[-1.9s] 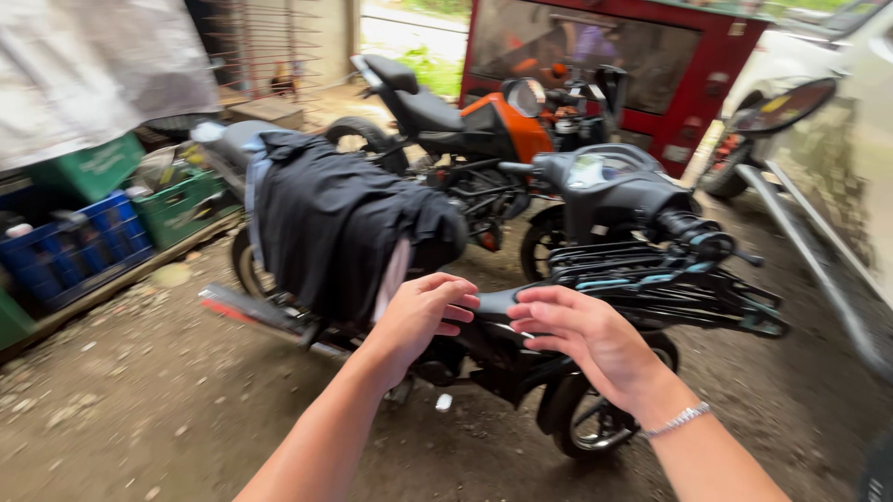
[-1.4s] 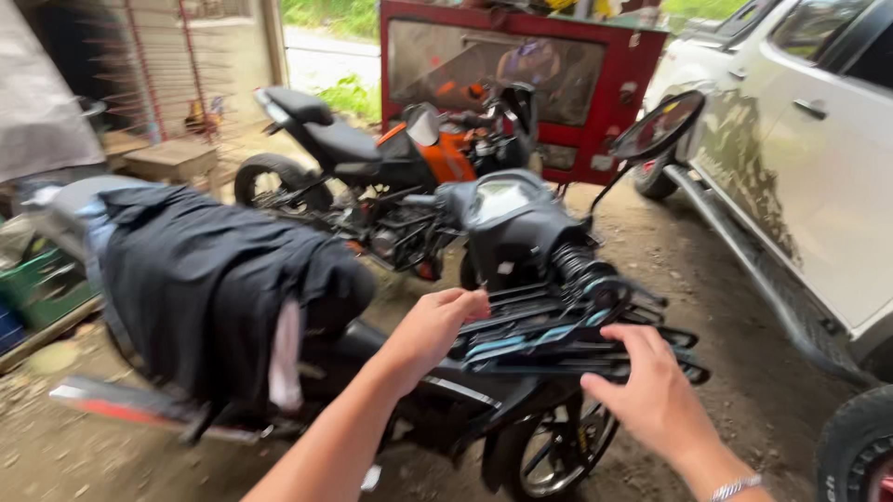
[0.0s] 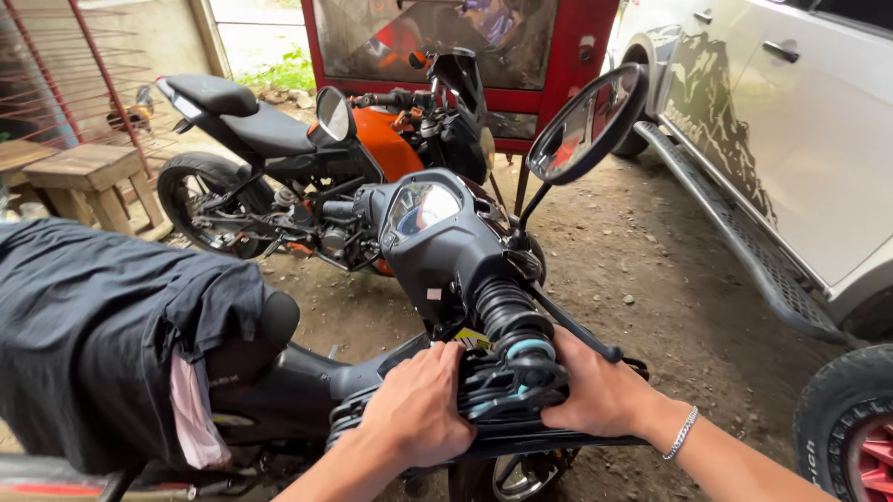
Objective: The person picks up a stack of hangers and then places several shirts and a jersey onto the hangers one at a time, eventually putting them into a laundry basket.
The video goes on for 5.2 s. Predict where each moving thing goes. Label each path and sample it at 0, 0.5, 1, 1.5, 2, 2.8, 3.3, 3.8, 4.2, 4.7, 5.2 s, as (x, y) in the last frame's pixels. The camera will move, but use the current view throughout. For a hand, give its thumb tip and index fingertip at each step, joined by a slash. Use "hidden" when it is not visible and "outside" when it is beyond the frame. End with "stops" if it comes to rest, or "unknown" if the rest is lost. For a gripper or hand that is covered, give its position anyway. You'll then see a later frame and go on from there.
stack of black and teal hangers: (497, 397) (505, 399) (502, 404) (492, 404) (522, 404) (576, 501) outside outside hidden hidden hidden
left hand: (462, 422)/(456, 355) (471, 426)/(461, 352) (468, 429)/(460, 343) (439, 408)/(443, 356) (466, 412)/(474, 371) (527, 498)/(534, 447) outside/(715, 499) outside unknown
right hand: (544, 412)/(529, 316) (539, 420)/(518, 309) (538, 419)/(521, 343) (522, 420)/(505, 362) (552, 434)/(539, 408) outside/(609, 481) outside outside unknown

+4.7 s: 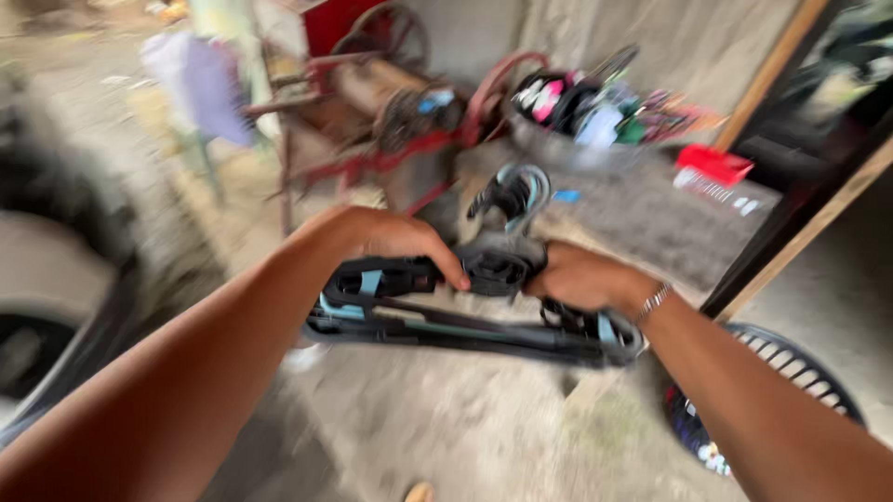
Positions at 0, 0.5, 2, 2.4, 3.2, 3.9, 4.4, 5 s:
stack of black and teal hangers: (491, 283) (654, 147) (716, 183) (692, 135) hidden hidden hidden hidden
left hand: (468, 297)/(458, 307) (568, 82)/(548, 102) (741, 175)/(725, 167) (769, 133)/(778, 144) (881, 352)/outside unknown
right hand: (529, 295)/(529, 290) (680, 170)/(682, 175) (742, 238)/(743, 242) (796, 140)/(778, 148) outside unknown

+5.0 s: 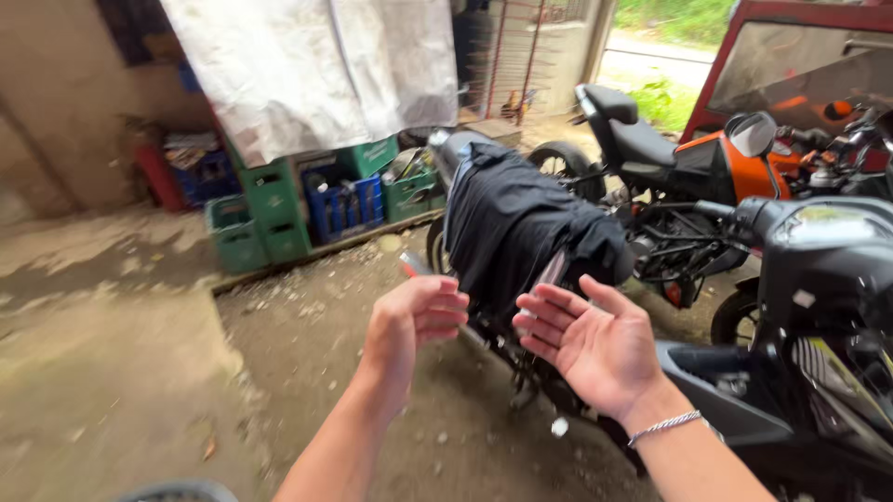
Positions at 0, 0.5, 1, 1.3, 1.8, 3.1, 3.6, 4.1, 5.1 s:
black T-shirt: (513, 223) (513, 223) (513, 223) (513, 223) (536, 247) (549, 158) (521, 170) (546, 209) (756, 343)
black plastic hanger: hidden hidden hidden hidden (555, 179) (593, 122) (640, 112) (704, 189) outside
left hand: (428, 279)/(452, 281) (467, 148)/(478, 157) (500, 124)/(507, 132) (520, 137)/(522, 148) (546, 164)/(544, 172) (527, 86)/(526, 106) (535, 110)/(540, 122) (596, 148)/(609, 154) (860, 253)/(844, 274)
right hand: (587, 278)/(539, 288) (561, 167)/(537, 175) (570, 160)/(561, 167) (584, 191)/(582, 203) (577, 212)/(583, 219) (593, 110)/(592, 124) (652, 81)/(643, 81) (697, 170)/(685, 180) outside

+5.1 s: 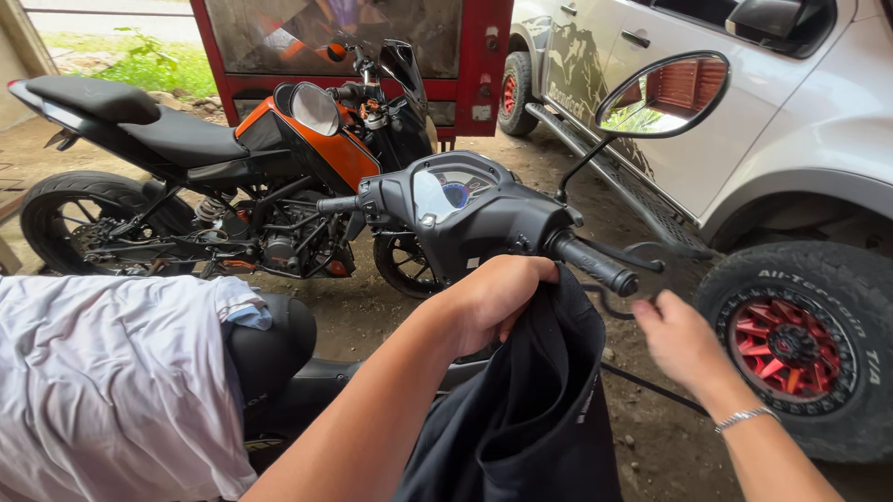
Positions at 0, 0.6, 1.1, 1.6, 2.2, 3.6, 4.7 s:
black T-shirt: (530, 404) (552, 396) (483, 418) outside hidden hidden hidden
black plastic hanger: (631, 323) (593, 321) (533, 306) (533, 306) hidden hidden hidden
left hand: (549, 272)/(557, 304) (557, 254)/(579, 267) (469, 246)/(470, 228) (275, 475)/(289, 467) unknown
right hand: (635, 303)/(644, 317) (578, 303)/(590, 285) (536, 350)/(482, 367) (283, 360)/(249, 404) outside unknown

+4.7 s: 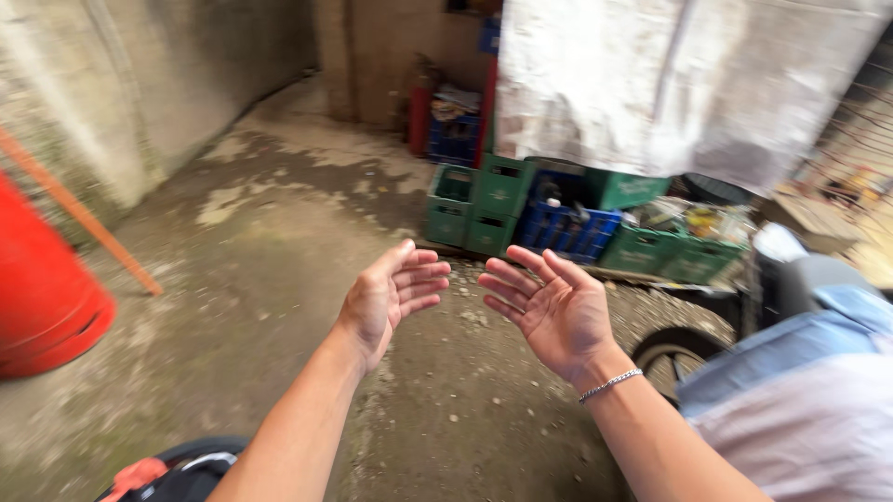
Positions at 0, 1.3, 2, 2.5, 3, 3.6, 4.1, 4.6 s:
white printed T-shirt: (809, 425) (809, 425) (809, 425) outside outside outside outside outside
left hand: (405, 243)/(435, 256) outside outside/(879, 366) outside/(891, 373) outside outside outside outside
right hand: (547, 252)/(507, 248) outside outside outside outside outside outside outside

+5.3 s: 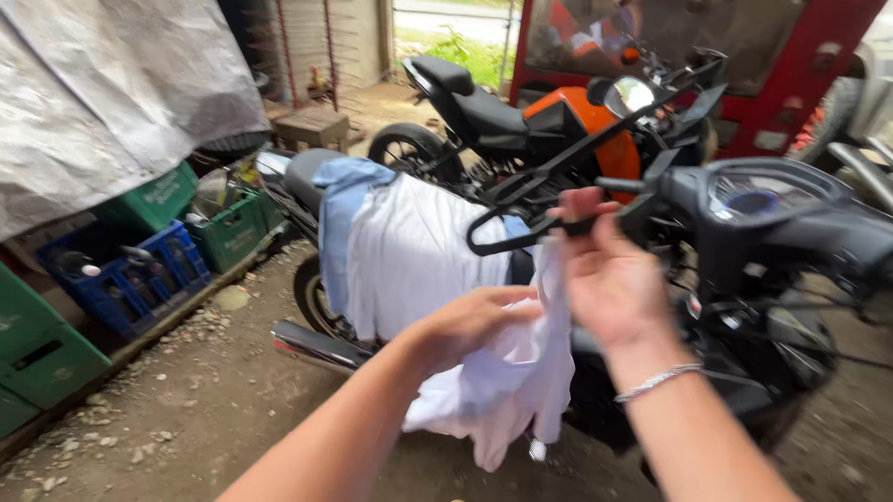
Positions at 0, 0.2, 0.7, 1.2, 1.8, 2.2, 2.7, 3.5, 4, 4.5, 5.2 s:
white printed T-shirt: (509, 376) (547, 464) (703, 455) (884, 469) outside outside (860, 458) outside outside hidden outside
black plastic hanger: (600, 195) (576, 298) outside outside outside outside outside hidden hidden hidden hidden
left hand: (531, 318)/(534, 303) (546, 295)/(562, 270) (723, 389)/(754, 393) outside outside outside outside (361, 449)/(393, 456) outside unknown
right hand: (612, 212)/(603, 203) (582, 277)/(558, 262) outside outside outside outside outside/(760, 447) (496, 422)/(472, 438) outside unknown

